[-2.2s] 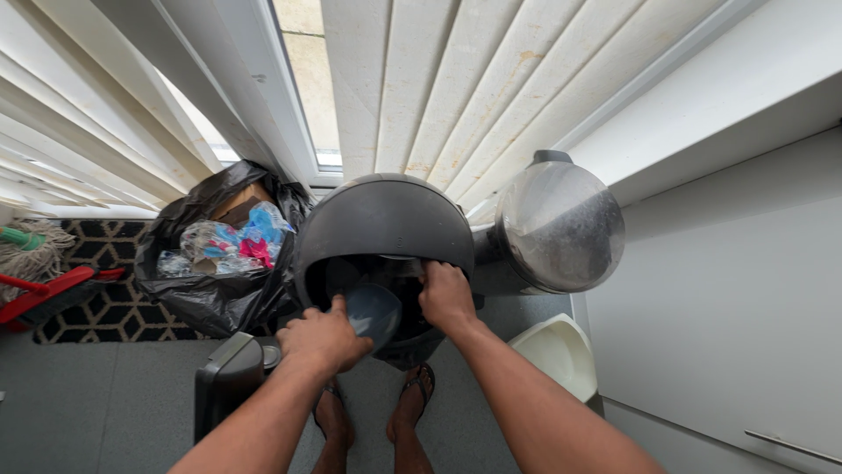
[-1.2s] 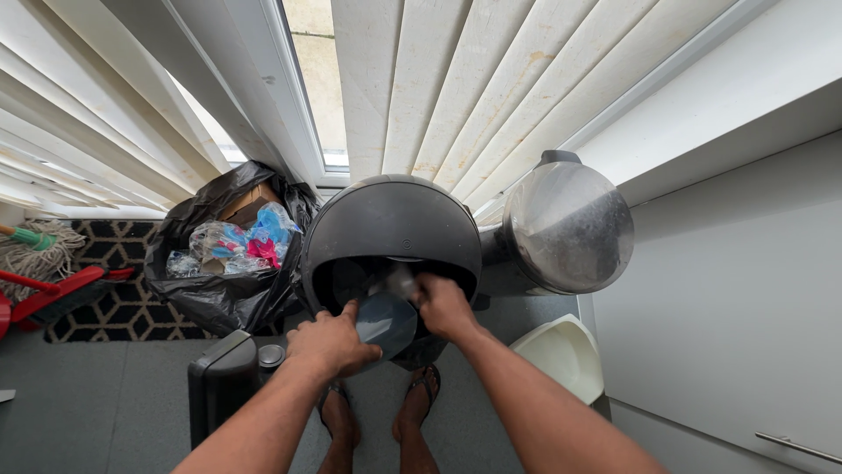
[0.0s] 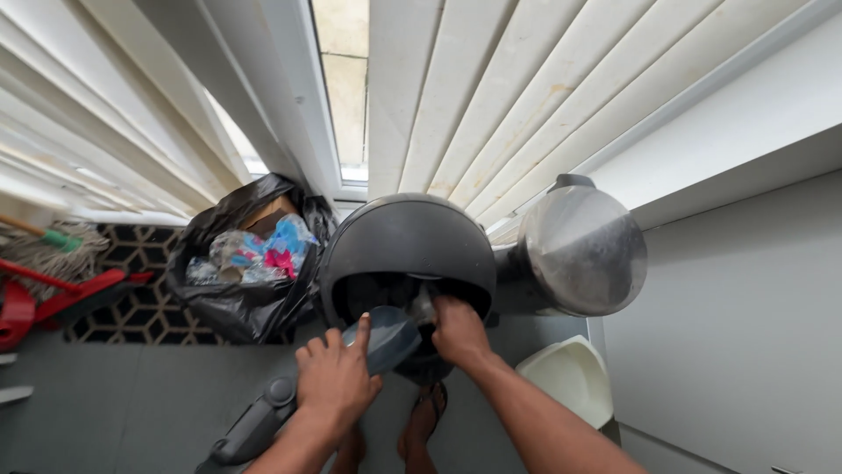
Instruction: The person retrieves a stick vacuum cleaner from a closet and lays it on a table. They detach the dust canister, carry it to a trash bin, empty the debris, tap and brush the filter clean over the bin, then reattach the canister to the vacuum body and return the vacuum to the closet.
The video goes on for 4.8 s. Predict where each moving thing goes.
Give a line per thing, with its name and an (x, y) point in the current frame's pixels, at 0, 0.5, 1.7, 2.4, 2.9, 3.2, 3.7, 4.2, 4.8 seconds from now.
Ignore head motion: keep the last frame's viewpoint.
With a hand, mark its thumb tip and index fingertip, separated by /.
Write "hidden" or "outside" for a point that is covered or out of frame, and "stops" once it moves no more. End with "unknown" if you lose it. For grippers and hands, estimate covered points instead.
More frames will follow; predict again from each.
translucent vacuum dust canister with black floor head: (375, 341) (358, 336) (529, 439) outside outside outside outside outside hidden
white pleated cone filter: (424, 305) (439, 302) (602, 374) outside outside outside outside (783, 295) (450, 288)
left hand: (376, 379)/(363, 313) (360, 379)/(329, 298) (494, 459)/(480, 336) outside outside outside outside (736, 309)/(741, 325) (431, 301)/(437, 311)
right hand: (441, 315)/(439, 304) (452, 310)/(453, 313) (632, 416)/(629, 411) outside outside outside outside (809, 337)/(792, 332) (464, 337)/(458, 330)

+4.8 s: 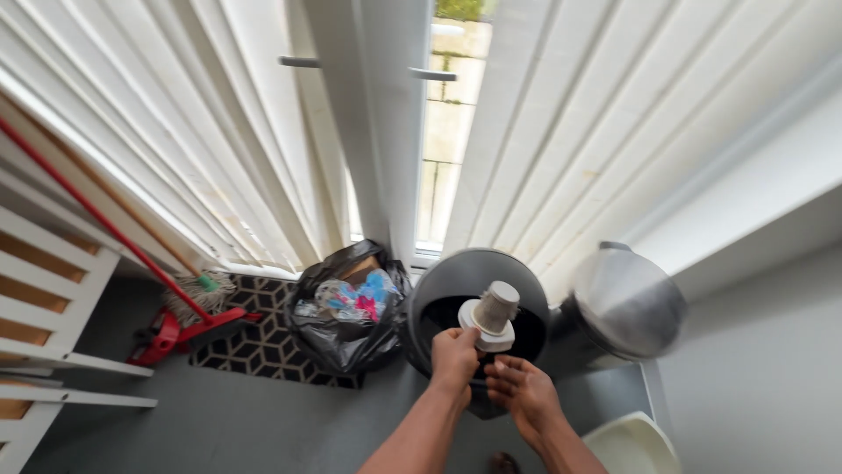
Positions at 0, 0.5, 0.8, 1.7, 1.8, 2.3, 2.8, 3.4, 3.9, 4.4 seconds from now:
white pleated cone filter: (491, 316) (327, 301) (120, 357) (150, 370) (155, 371) (167, 378) (168, 362) (156, 364) (225, 299) (435, 338)
grey hand brush with red and black bristles: hidden hidden (133, 338) (133, 338) (139, 338) (153, 330) (158, 322) (147, 324) (210, 265) (473, 349)
red plastic dustpan: (158, 338) (158, 338) (158, 338) (158, 338) (158, 338) (174, 339) stops
left hand: (476, 326)/(480, 336) (315, 319)/(326, 325) (117, 371)/(131, 376) (151, 379)/(159, 384) (156, 380)/(164, 384) (170, 380)/(183, 389) (175, 366)/(187, 374) (159, 373)/(162, 384) (221, 304)/(222, 311) (434, 336)/(428, 332)
right hand: (502, 360)/(498, 358) (365, 338)/(368, 342) (171, 342)/(180, 341) (171, 335)/(173, 327) (167, 337)/(171, 326) (168, 338)/(180, 327) (168, 330)/(179, 317) (167, 331)/(179, 331) (235, 298)/(253, 288) (465, 382)/(473, 374)

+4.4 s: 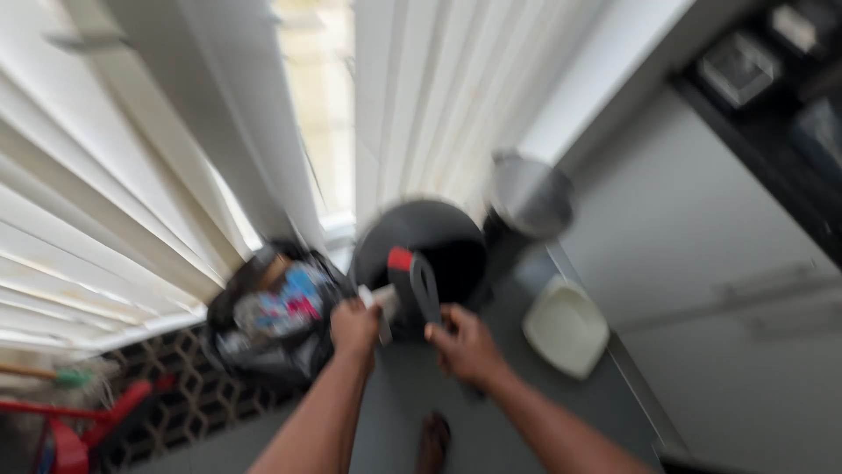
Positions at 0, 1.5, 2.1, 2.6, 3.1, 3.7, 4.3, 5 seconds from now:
white pleated cone filter: (378, 304) (412, 289) (415, 295) (421, 300) (421, 299) (421, 290) stops
grey hand brush with red and black bristles: (422, 296) (460, 271) (464, 271) (463, 267) (441, 271) (443, 266) (440, 263) (472, 266)
left hand: (376, 303)/(368, 302) (409, 293)/(399, 294) (401, 288)/(388, 293) (396, 295)/(396, 295) (400, 293)/(399, 295) (431, 299)/(398, 277) (428, 293)/(419, 298) (409, 291)/(410, 299)
right hand: (425, 328)/(427, 318) (464, 293)/(463, 286) (468, 291)/(467, 287) (472, 286)/(471, 282) (438, 303)/(446, 285) (433, 289)/(445, 272) (433, 283)/(441, 276) (472, 288)/(477, 291)

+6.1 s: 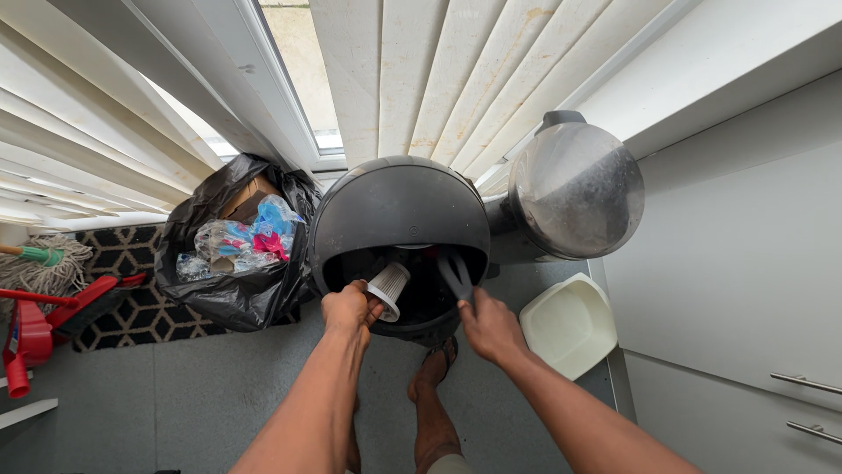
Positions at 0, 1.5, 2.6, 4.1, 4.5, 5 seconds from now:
grey hand brush with red and black bristles: (458, 280) (439, 282) (424, 281) (433, 296) (445, 288) (449, 280)
left hand: (360, 281)/(368, 286) (366, 280)/(369, 286) (403, 286)/(399, 301) (349, 279)/(358, 285) (348, 278)/(357, 284) (360, 276)/(358, 284)
right hand: (456, 307)/(464, 304) (453, 307)/(463, 305) (412, 314)/(418, 314) (454, 318)/(463, 322) (456, 314)/(465, 319) (451, 311)/(458, 323)

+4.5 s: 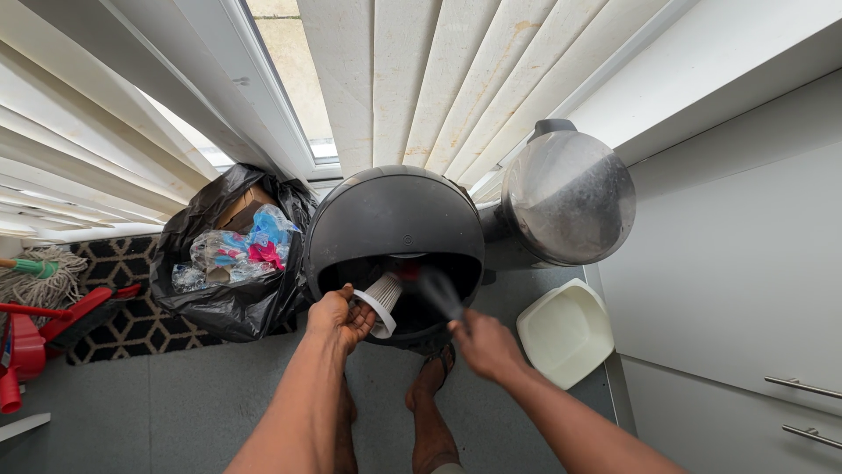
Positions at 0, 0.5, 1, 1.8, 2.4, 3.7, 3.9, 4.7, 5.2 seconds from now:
white pleated cone filter: (379, 303) (372, 299) (366, 284) (375, 297) (366, 306) (262, 335) (138, 402) (1, 453) (92, 372)
grey hand brush with red and black bristles: (442, 295) (447, 287) (419, 301) (426, 300) (430, 309) (319, 380) (148, 417) outside outside
red plastic dustpan: (24, 352) (24, 352) (24, 352) (24, 352) (24, 352) (24, 352) (24, 352) (24, 352) (3, 359)
left hand: (345, 287)/(354, 292) (357, 285)/(355, 293) (373, 294)/(363, 298) (344, 302)/(352, 301) (340, 308)/(338, 310) (236, 344)/(235, 348) (112, 419)/(117, 421) outside (61, 360)/(93, 369)
right hand: (453, 321)/(462, 326) (448, 319)/(455, 330) (442, 324)/(452, 328) (445, 319)/(453, 334) (451, 329)/(458, 328) (373, 367)/(348, 370) (239, 376)/(222, 385) outside (9, 339)/(1, 329)

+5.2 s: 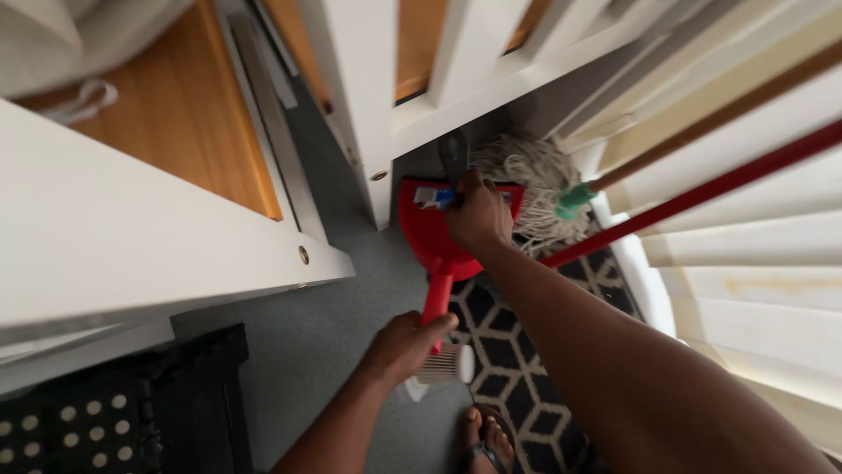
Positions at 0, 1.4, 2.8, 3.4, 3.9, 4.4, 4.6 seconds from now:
white pleated cone filter: (441, 367) (459, 354) hidden hidden hidden hidden hidden
grey hand brush with red and black bristles: (457, 169) (436, 173) hidden hidden hidden hidden hidden
red plastic dustpan: (445, 237) (437, 169) hidden hidden hidden hidden hidden
left hand: (455, 316)/(435, 346) (440, 335)/(435, 333) unknown
right hand: (453, 206)/(464, 189) (538, 328)/(543, 327) unknown

